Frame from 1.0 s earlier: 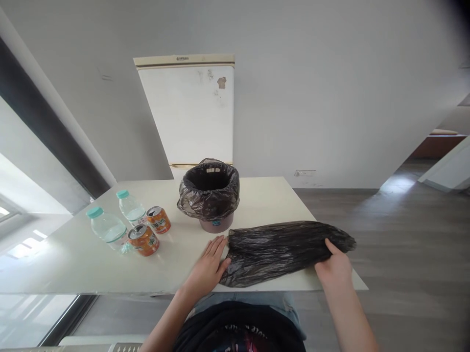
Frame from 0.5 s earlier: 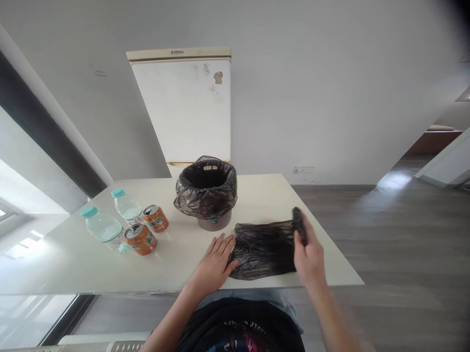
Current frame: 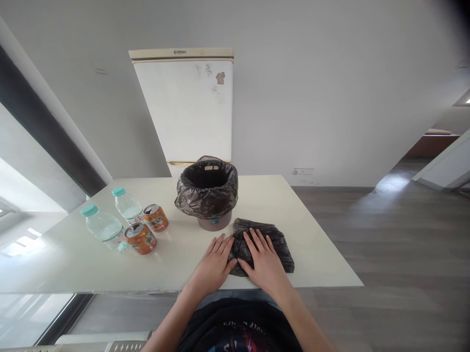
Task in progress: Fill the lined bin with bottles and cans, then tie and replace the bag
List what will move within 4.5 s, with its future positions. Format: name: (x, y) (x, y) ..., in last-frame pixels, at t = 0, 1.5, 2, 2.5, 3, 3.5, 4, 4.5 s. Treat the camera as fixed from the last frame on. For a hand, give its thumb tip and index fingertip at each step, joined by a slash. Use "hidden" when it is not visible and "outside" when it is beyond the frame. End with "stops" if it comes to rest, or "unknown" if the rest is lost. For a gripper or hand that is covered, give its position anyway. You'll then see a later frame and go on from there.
black plastic trash bag: (262, 248) (256, 262) (257, 255) (259, 251) (255, 248) (254, 249) (245, 248) (244, 247)
left hand: (235, 260)/(236, 239) (229, 292)/(247, 271) (230, 250)/(232, 256) (236, 237)/(236, 228) (257, 258)/(254, 236) (253, 266)/(244, 237) (267, 256)/(262, 238) (262, 257)/(259, 238)
right hand: (243, 257)/(244, 233) (280, 290)/(264, 263) (281, 256)/(276, 255) (282, 247)/(281, 239) (263, 262)/(258, 239) (263, 265)/(262, 233) (268, 258)/(258, 237) (263, 249)/(257, 233)

